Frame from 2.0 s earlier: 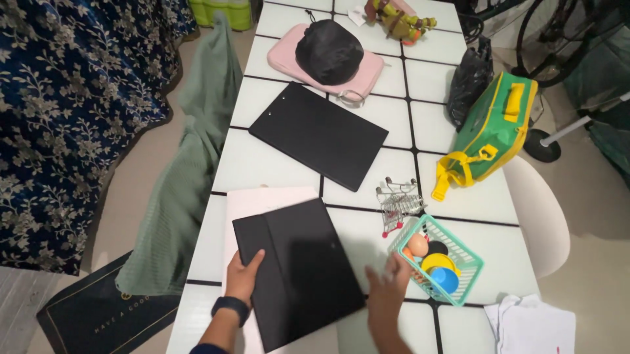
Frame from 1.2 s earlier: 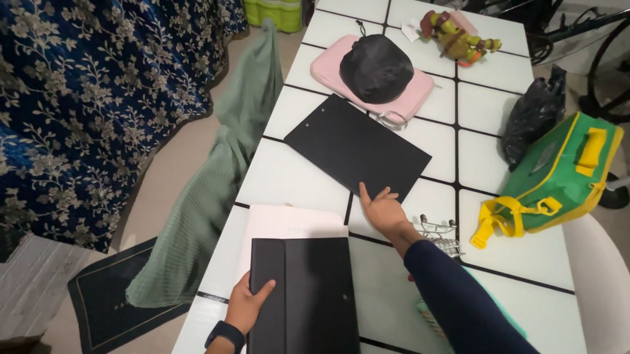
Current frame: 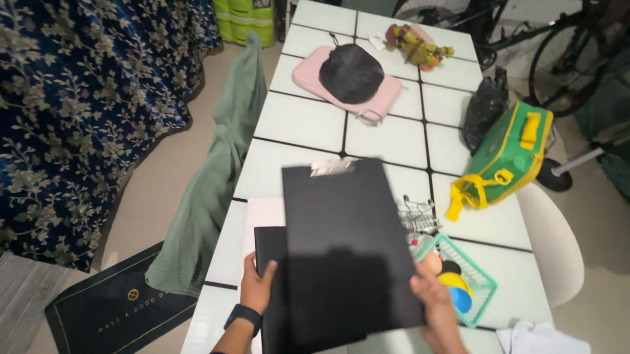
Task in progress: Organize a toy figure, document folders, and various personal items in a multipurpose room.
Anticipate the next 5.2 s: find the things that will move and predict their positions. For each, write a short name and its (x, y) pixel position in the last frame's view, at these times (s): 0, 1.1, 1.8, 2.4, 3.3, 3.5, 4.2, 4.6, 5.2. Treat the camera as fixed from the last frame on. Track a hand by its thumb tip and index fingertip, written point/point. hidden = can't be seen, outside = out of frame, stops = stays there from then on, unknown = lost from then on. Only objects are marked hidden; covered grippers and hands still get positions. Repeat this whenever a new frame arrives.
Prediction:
black clipboard: (349, 251) (331, 272) (332, 269) (383, 277) (324, 276) (295, 272) (322, 280) (439, 287) (481, 304)
black tablet case: (273, 290) (272, 251) (272, 251) (287, 272) (273, 242) (292, 285) (327, 304) (440, 317) (464, 329)
left hand: (274, 263)/(262, 254) outside/(321, 300) (279, 327)/(272, 282) (285, 272)/(259, 258) (224, 235)/(206, 231) (265, 266)/(250, 258) (294, 291)/(263, 264) (372, 311)/(365, 278) (404, 321)/(401, 290)
right hand: (414, 278)/(416, 259) (380, 300)/(386, 303) (382, 276)/(385, 270) (419, 287)/(423, 264) (357, 270)/(350, 259) (350, 275)/(335, 273) (362, 317)/(362, 300) (441, 346)/(452, 316) (463, 344)/(475, 331)

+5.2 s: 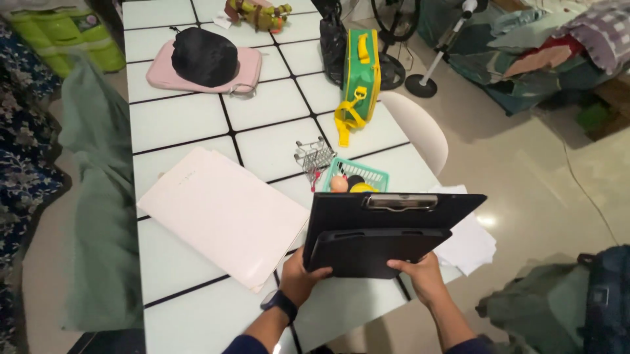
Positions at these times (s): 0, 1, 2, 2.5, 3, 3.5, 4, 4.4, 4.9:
black clipboard: (384, 226) (456, 292) (383, 236) (461, 252) (612, 259) outside outside outside outside
black tablet case: (374, 254) (443, 304) (377, 251) (465, 272) (624, 265) outside outside outside hidden
white document folder: (224, 216) (223, 205) (269, 272) (361, 218) (457, 162) (593, 117) outside outside outside
left hand: (331, 273)/(322, 248) (228, 220)/(179, 238) (249, 267)/(237, 253) unknown
right hand: (390, 265)/(396, 249) (470, 331)/(482, 334) (415, 258)/(409, 256) (505, 292)/(486, 283) outside outside outside outside outside

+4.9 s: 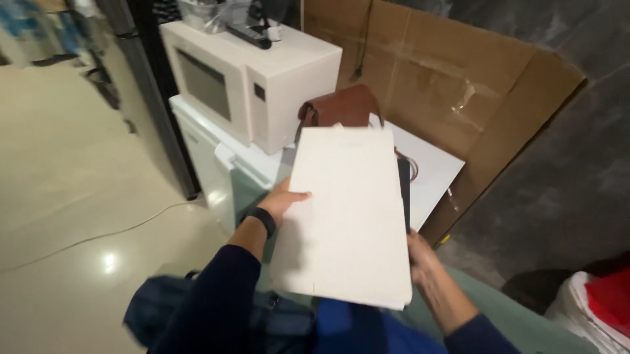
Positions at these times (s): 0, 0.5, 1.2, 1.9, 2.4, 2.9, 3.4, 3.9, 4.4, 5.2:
black clipboard: (404, 197) (333, 169) (315, 269) (283, 249) (294, 246) hidden hidden hidden hidden hidden
white document folder: (345, 216) (359, 226) (375, 282) (330, 243) (340, 238) (419, 203) (433, 192) hidden hidden hidden
brown leather shoulder bag: (340, 108) (340, 108) (340, 108) (282, 182) (295, 187) (400, 129) (432, 143) hidden hidden hidden
left hand: (310, 193)/(310, 179) (334, 200)/(323, 178) (305, 250)/(310, 249) (254, 171)/(259, 160) (278, 173)/(272, 171) (397, 91)/(402, 85) unknown
right hand: (391, 232)/(388, 227) (386, 251)/(379, 249) (407, 324)/(397, 326) (363, 283)/(351, 292) (368, 261)/(355, 263) (438, 249)/(442, 256) (485, 283)/(497, 288) outside outside outside

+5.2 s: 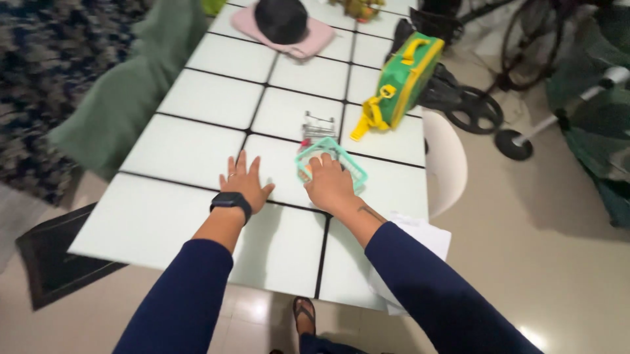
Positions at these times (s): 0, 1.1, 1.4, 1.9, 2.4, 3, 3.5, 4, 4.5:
teal basket of toy food: (332, 165) (325, 236) (293, 246) (286, 230) (284, 239) (259, 250) (213, 251) (73, 289) outside
miniature metal shopping cart: (318, 128) (318, 128) (327, 170) (337, 197) (337, 220) (316, 232) (278, 230) (166, 245) (19, 200)
left hand: (272, 187)/(255, 157) (335, 261)/(325, 241) (304, 270)/(294, 256) (306, 252)/(288, 234) (258, 247)/(248, 229) (237, 261)/(218, 242) (175, 263)/(180, 251) (16, 316)/(24, 296) outside
right hand: (306, 188)/(312, 163) (333, 205)/(332, 191) (332, 176)/(332, 144) (346, 201)/(345, 193) (345, 223)/(342, 217) (313, 229)/(319, 216) (284, 226)/(282, 221) (166, 239)/(168, 228) (12, 193)/(21, 184)

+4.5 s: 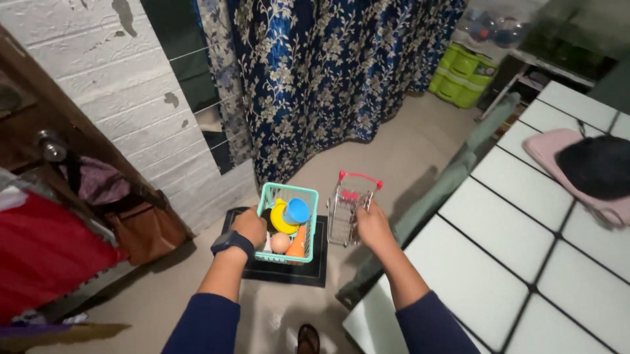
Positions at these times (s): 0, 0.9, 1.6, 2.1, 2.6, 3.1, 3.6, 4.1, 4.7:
teal basket of toy food: (286, 223) (307, 103) (364, 79) (408, 55) (445, 29) (471, 16) (468, 25) (461, 35) (456, 51)
miniature metal shopping cart: (349, 209) (360, 116) (407, 84) (445, 52) (477, 38) (496, 28) (492, 41) (486, 60) (494, 59)
translucent plastic bin lid: (495, 24) (495, 24) (495, 24) (495, 24) (495, 24) (495, 24) (495, 24) (495, 24) (480, 27)
left hand: (260, 220)/(263, 211) (294, 98)/(295, 99) (355, 73)/(356, 75) (392, 58)/(391, 56) (432, 27)/(433, 26) (458, 18)/(456, 22) (454, 32)/(452, 30) (445, 44)/(442, 43) (443, 56)/(443, 59)
right hand: (361, 208)/(361, 201) (369, 115)/(375, 114) (414, 82)/(419, 84) (453, 49)/(455, 52) (484, 37)/(484, 39) (496, 34)/(500, 30) (494, 39)/(493, 40) (483, 57)/(481, 58) (498, 56)/(495, 58)

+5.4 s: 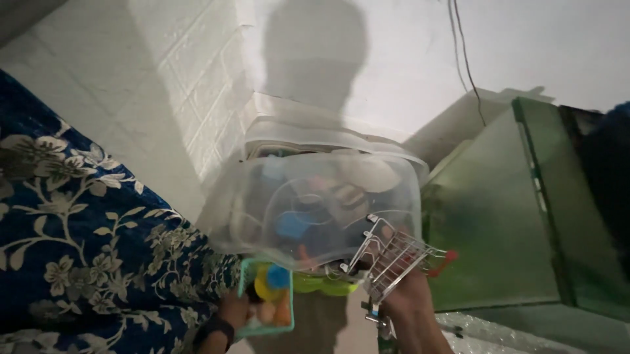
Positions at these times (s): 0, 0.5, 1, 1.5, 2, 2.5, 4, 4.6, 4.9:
teal basket of toy food: (266, 295) (245, 207) (259, 190) stops
miniature metal shopping cart: (396, 261) (396, 253) (395, 257) (358, 248) (371, 225) hidden hidden hidden hidden
translucent plastic bin lid: (317, 211) (302, 212) (315, 202) (309, 187) (303, 188) (289, 214) (298, 208) (307, 208) (335, 195)
left hand: (249, 301)/(242, 296) (264, 279)/(262, 275) (270, 244)/(284, 231) (279, 211)/(290, 204) (271, 218)/(284, 212) (270, 267)/(280, 258) (229, 240)/(204, 231) (304, 221)/(286, 186) (434, 200)/(428, 150)
right hand: (409, 240)/(397, 231) (402, 239)/(397, 221) (408, 244)/(393, 236) (368, 242)/(362, 245) (367, 235)/(367, 235) (399, 278)/(386, 267) (373, 259)/(368, 266) (372, 246)/(367, 243) (448, 271)/(448, 256)

